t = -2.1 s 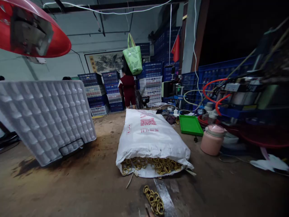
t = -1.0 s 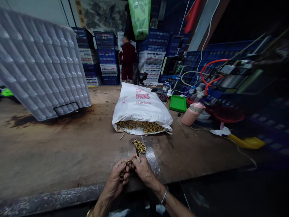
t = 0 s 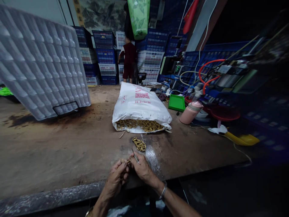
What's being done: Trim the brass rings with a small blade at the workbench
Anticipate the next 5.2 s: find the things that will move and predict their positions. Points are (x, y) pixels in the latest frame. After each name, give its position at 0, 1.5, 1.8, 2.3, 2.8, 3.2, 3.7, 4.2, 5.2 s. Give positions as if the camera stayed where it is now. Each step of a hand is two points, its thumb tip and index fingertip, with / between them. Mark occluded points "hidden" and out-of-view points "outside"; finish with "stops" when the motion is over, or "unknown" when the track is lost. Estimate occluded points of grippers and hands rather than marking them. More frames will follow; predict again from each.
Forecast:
small blade with white-wrapped handle: (135, 157) (135, 157) (136, 155) (131, 163) (130, 162) (131, 156) stops
handful of brass rings: (128, 163) hidden (129, 161) (127, 161) (126, 161) (126, 166) (121, 168) (121, 169) (125, 166)
left hand: (126, 162)/(127, 167) (132, 153)/(131, 156) (127, 159)/(128, 163) (126, 159)/(127, 163) (126, 159)/(127, 162) (126, 163)/(127, 168) (120, 159)/(122, 164) (122, 163)/(122, 167) (124, 163)/(125, 165)
right hand: (130, 156)/(130, 162) (132, 158)/(129, 158) (133, 154)/(132, 158) (136, 168)/(130, 163) (136, 166)/(131, 163) (137, 162)/(132, 158) (126, 161)/(125, 167) (127, 161)/(126, 162) (126, 157)/(127, 161)

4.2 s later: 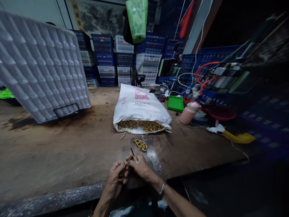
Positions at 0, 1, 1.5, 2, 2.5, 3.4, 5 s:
small blade with white-wrapped handle: (134, 156) (133, 157) (135, 156) (129, 165) (128, 165) (128, 165) (133, 138)
right hand: (129, 161)/(128, 162) (129, 157)/(130, 162) (131, 156)/(131, 162) (135, 171)/(128, 167) (135, 171)/(129, 166) (135, 170)/(129, 166) (136, 141)/(133, 137)

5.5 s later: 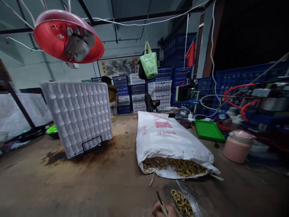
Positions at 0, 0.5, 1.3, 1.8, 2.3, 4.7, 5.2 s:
small blade with white-wrapped handle: (164, 197) (163, 213) outside outside outside (203, 215) (179, 194)

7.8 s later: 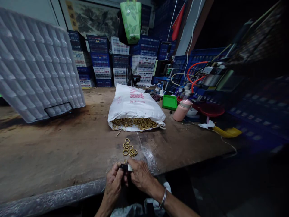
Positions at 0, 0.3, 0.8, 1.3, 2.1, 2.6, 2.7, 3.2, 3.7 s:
small blade with white-wrapped handle: (127, 167) (129, 162) (131, 136) (127, 138) (129, 157) (128, 157) (125, 160) (122, 164) (126, 158)
handful of brass rings: (125, 164) (124, 167) (118, 171) (115, 170) (121, 163) (120, 164) (119, 163) (118, 165) (116, 165)
left hand: (125, 165)/(125, 170) (126, 168)/(125, 172) (119, 166)/(121, 166) (116, 158)/(118, 161) (121, 162)/(122, 167) (119, 163)/(119, 168) (118, 163)/(119, 167) (118, 163)/(119, 168) (116, 166)/(117, 171)
right hand: (135, 173)/(128, 169) (136, 165)/(131, 162) (131, 139)/(132, 139) (129, 143)/(127, 141) (122, 157)/(124, 162) (125, 159)/(125, 163) (127, 164)/(124, 165) (128, 168)/(123, 166) (129, 164)/(124, 163)

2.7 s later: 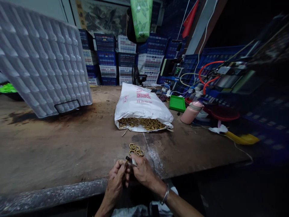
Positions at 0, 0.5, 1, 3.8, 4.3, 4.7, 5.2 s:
small blade with white-wrapped handle: (132, 161) (129, 164) (133, 159) (138, 140) (142, 145) (145, 144) (144, 143)
handful of brass rings: (126, 164) (125, 166) (124, 166) (124, 157) (136, 149) (139, 147) (140, 147)
left hand: (126, 164)/(126, 168) (125, 164)/(126, 169) (124, 167)/(124, 172) (123, 154)/(125, 160) (137, 147)/(136, 152) (139, 145)/(138, 150) (138, 149)/(139, 148)
right hand: (134, 165)/(131, 166) (135, 169)/(129, 167) (135, 165)/(131, 164) (136, 142)/(134, 143) (138, 146)/(137, 148) (140, 143)/(140, 146) (141, 143)/(143, 148)

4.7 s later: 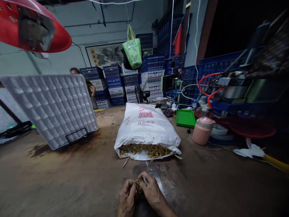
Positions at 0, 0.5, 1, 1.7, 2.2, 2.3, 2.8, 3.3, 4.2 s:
small blade with white-wrapped handle: (145, 180) (144, 179) (142, 187) (133, 195) (132, 196) (132, 196) (133, 186) (128, 188) (126, 195)
handful of brass rings: (137, 185) (138, 186) (135, 196) (126, 198) (126, 199) (126, 199) (122, 204) (115, 209) (117, 208)
left hand: (137, 183)/(137, 189) (137, 188)/(139, 186) (135, 195)/(137, 195) (125, 197)/(126, 198) (126, 196)/(127, 199) (126, 198)/(127, 200) (119, 205)/(120, 210) (112, 196)/(118, 203) (115, 202)/(117, 201)
right hand: (139, 179)/(139, 183) (140, 180)/(143, 188) (136, 186)/(138, 194) (135, 201)/(132, 201) (140, 206)/(132, 198) (139, 205)/(133, 198) (139, 198)/(134, 191) (120, 197)/(119, 206) (120, 196)/(120, 199)

